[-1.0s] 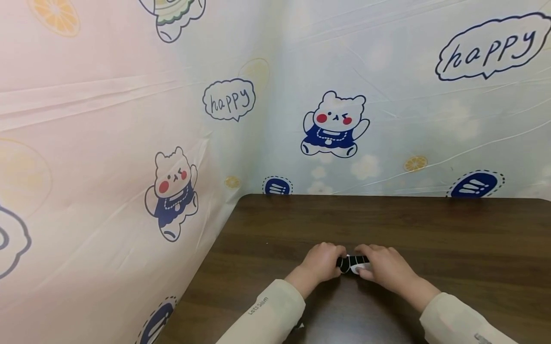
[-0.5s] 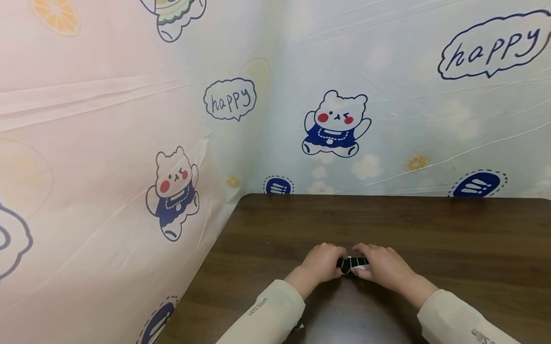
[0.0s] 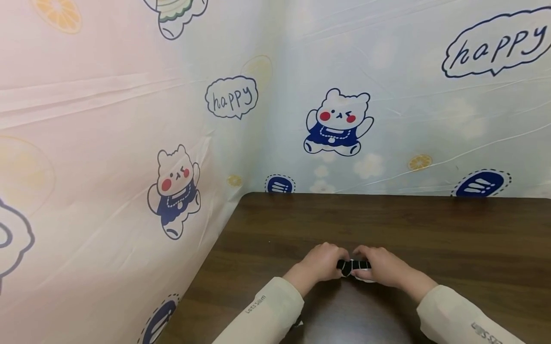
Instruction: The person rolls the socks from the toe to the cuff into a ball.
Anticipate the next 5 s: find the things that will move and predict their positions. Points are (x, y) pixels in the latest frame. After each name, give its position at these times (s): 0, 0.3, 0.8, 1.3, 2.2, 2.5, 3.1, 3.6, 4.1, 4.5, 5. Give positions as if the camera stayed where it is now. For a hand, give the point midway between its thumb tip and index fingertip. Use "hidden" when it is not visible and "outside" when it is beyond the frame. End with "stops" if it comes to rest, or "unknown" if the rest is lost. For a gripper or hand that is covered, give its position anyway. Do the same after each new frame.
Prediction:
black and white socks: (353, 267) (353, 266) (353, 268) (354, 268) (357, 249) (358, 247) (357, 249) (357, 250) (356, 257) (358, 254) (356, 248)
left hand: (337, 268) (338, 268) (337, 268) (338, 267) (335, 249) (339, 249) (342, 247) (345, 247) (346, 255) (348, 251) (349, 249)
right hand: (345, 266) (346, 267) (348, 272) (348, 276) (352, 254) (352, 251) (349, 253) (350, 251) (349, 260) (351, 261) (353, 255)

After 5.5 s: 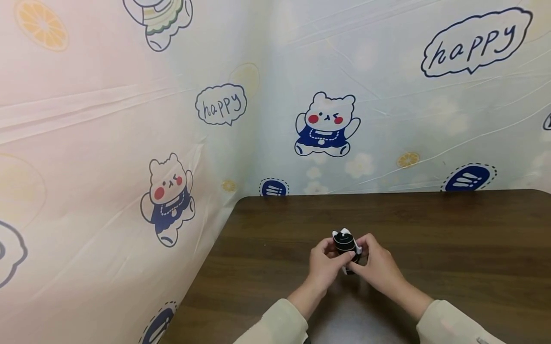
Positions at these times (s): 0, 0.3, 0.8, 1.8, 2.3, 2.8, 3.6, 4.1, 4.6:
black and white socks: (347, 247) (347, 251) (350, 258) (350, 258) (351, 253) (352, 253) (348, 254) (351, 257) (357, 270)
left hand: (340, 248) (340, 251) (343, 259) (336, 252) (344, 253) (345, 256) (339, 252) (338, 254) (348, 266)
right hand: (343, 255) (345, 256) (351, 246) (347, 248) (347, 252) (347, 254) (356, 252) (358, 251) (347, 250)

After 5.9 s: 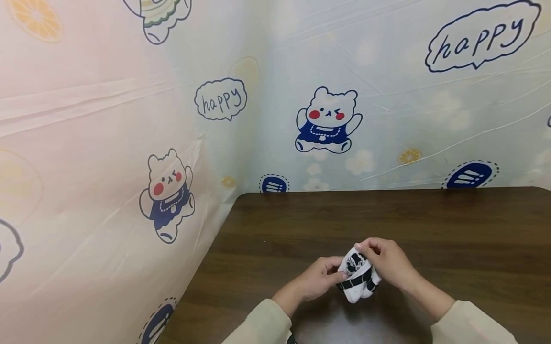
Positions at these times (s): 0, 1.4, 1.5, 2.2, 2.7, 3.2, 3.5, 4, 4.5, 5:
black and white socks: (357, 272) (360, 268) (358, 267) (361, 269) (358, 267) (357, 263) (357, 263) (358, 259) stops
left hand: (345, 275) (345, 267) (344, 267) (346, 265) (345, 263) (344, 262) (344, 261) (343, 257) (342, 254) (336, 253)
right hand: (349, 250) (347, 248) (347, 248) (352, 251) (350, 258) (357, 263) (357, 263) (365, 261) (359, 264) (356, 263)

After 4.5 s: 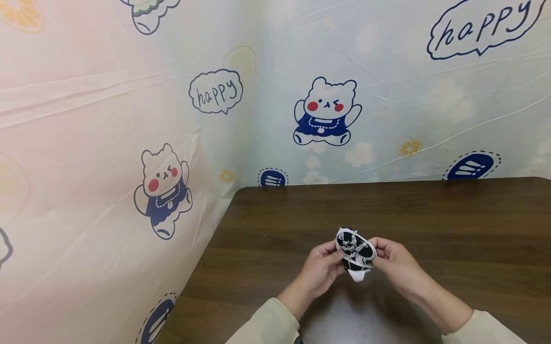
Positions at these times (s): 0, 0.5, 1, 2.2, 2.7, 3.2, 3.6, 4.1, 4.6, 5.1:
right hand: (358, 259) (355, 258) (350, 263) (353, 270) (358, 264) (359, 258) (362, 254) (355, 261) (364, 265) (369, 256)

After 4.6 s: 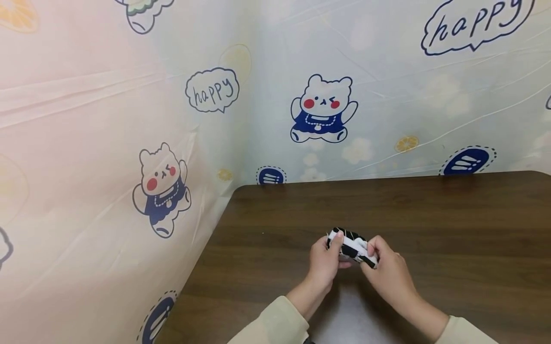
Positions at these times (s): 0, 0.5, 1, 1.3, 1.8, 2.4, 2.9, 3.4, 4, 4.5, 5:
black and white socks: (352, 247) (354, 246) (354, 255) (352, 260) (351, 263) (349, 258) (351, 259) (354, 254) (354, 248) (356, 238) (351, 229)
left hand: (337, 238) (336, 237) (342, 244) (341, 247) (348, 255) (347, 256) (349, 260) (348, 248) (348, 246) (343, 241) (341, 235)
right hand: (361, 260) (366, 251) (363, 266) (353, 274) (349, 268) (353, 256) (350, 245) (356, 248) (361, 240) (360, 227) (355, 223)

